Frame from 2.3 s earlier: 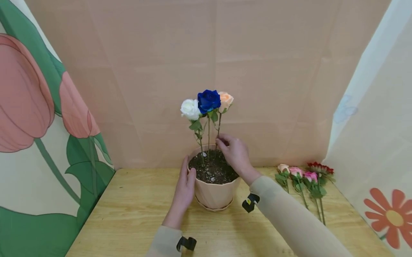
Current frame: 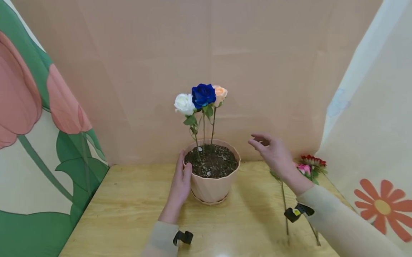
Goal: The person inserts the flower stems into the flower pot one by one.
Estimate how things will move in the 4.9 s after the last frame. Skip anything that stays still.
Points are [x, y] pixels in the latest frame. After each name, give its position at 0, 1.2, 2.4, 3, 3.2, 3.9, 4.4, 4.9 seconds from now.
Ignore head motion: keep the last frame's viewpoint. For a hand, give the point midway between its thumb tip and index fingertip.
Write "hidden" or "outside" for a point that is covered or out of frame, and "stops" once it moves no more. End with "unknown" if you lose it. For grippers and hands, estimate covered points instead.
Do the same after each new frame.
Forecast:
peach rose: [279, 177] [279, 177] [279, 177] [280, 174] [275, 173] [281, 144] [292, 116] [290, 94]
right hand: [258, 139] [301, 179] [292, 191] [292, 192] [292, 192] [288, 170] [287, 146] [276, 127]

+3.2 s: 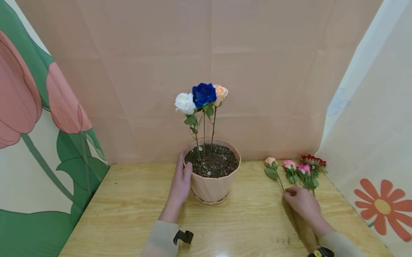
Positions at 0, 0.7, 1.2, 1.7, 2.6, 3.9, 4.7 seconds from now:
peach rose: [276, 173] [282, 143] [294, 115] [291, 93] [241, 105] [227, 110] [228, 110]
right hand: [293, 192] [288, 170] [288, 146] [277, 126] [242, 125] [230, 134] [231, 135]

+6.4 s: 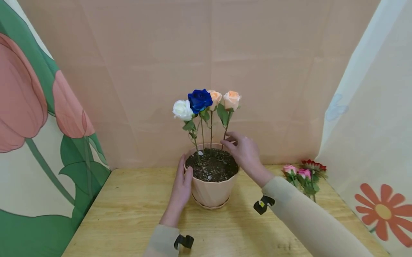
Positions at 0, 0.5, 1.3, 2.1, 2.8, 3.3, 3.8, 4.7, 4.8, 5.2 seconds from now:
light pink rose: [294, 181] [294, 181] [294, 181] [294, 181] [294, 181] [293, 182] [288, 181] [282, 154] [284, 150] [289, 132]
right hand: [231, 138] [251, 142] [297, 163] [310, 189] [306, 197] [307, 201] [306, 203] [291, 176] [290, 173] [286, 155]

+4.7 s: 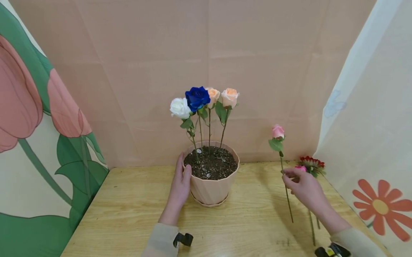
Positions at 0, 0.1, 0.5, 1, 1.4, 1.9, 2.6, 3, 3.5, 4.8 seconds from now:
light pink rose: [281, 152] [282, 149] [286, 130] [280, 111] [270, 104] [260, 108] [246, 117] [244, 119] [242, 121] [240, 121]
right hand: [290, 174] [288, 170] [285, 153] [273, 136] [262, 130] [253, 131] [245, 138] [243, 141] [243, 143] [239, 152]

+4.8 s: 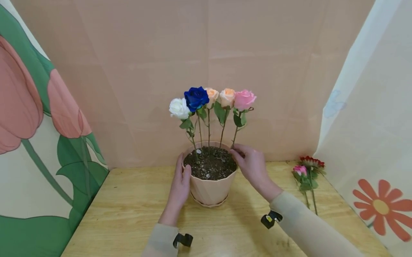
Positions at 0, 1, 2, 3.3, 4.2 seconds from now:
light pink rose: [239, 121] [250, 126] stops
right hand: [238, 152] [240, 150] [271, 150] [315, 188] [311, 199]

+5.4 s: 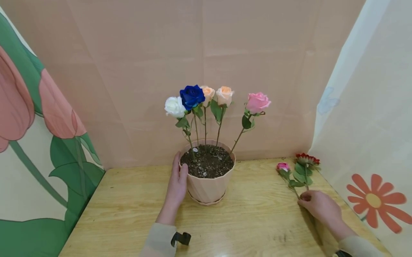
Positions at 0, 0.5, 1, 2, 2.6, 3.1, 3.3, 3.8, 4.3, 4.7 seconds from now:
magenta rose: [292, 183] [290, 178] [283, 160] [280, 136] [245, 119] [221, 114] [217, 114] [210, 117] [208, 120] [206, 122]
right hand: [306, 201] [304, 194] [294, 180] [278, 162] [241, 146] [220, 136] [217, 136] [212, 136] [209, 141] [208, 143]

